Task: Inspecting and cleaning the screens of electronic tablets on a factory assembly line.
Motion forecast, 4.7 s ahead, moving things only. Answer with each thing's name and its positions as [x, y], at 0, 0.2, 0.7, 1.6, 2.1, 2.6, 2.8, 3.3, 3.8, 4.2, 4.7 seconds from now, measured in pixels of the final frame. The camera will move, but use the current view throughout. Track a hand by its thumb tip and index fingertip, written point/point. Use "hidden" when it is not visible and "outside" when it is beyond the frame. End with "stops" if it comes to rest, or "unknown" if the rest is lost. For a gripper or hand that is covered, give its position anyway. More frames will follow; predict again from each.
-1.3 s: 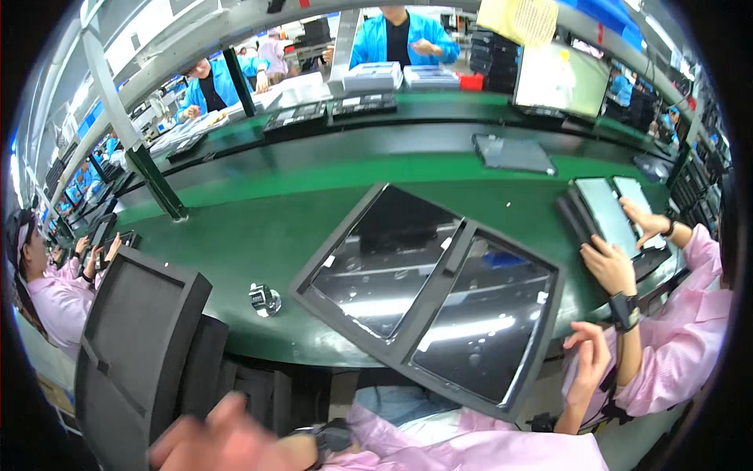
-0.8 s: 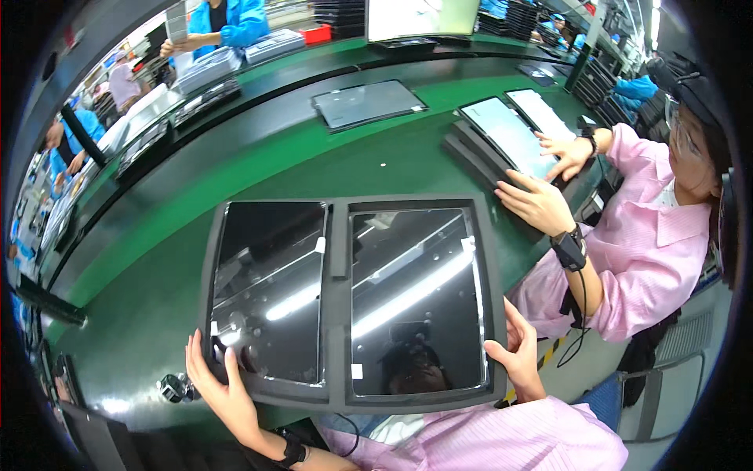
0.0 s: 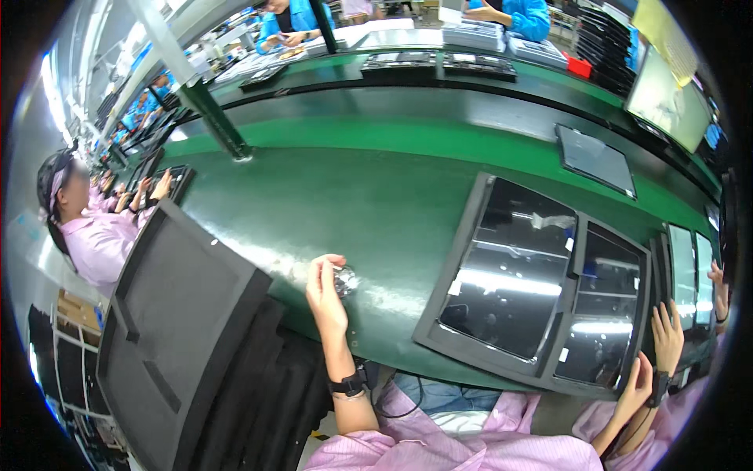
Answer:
black foam tray with two tablets: [553, 288] [550, 294] [554, 298] [490, 148] [386, 112] [377, 110] [366, 116] stops
empty black foam tray: [171, 341] [171, 341] [171, 341] [171, 341] [171, 341] [171, 341] [171, 341] [171, 341] [171, 341] [154, 338] [155, 356]
left hand: [328, 263]/[341, 259] [327, 267]/[337, 266] [353, 300]/[339, 279] [449, 300]/[431, 265] [453, 304]/[450, 281] [454, 309]/[449, 286] [457, 309]/[454, 285] [442, 336]/[445, 310] [75, 300]/[104, 278] [148, 425]/[137, 421] [161, 426]/[150, 421]
right hand: [638, 363]/[641, 354] [634, 362]/[637, 355] [622, 366]/[634, 363] [604, 168]/[596, 174] [453, 96]/[463, 100] [429, 154]/[429, 124] [460, 211]/[459, 170] [450, 287]/[467, 258] [414, 266]/[436, 246] [213, 252]/[232, 225] [217, 259]/[237, 241]

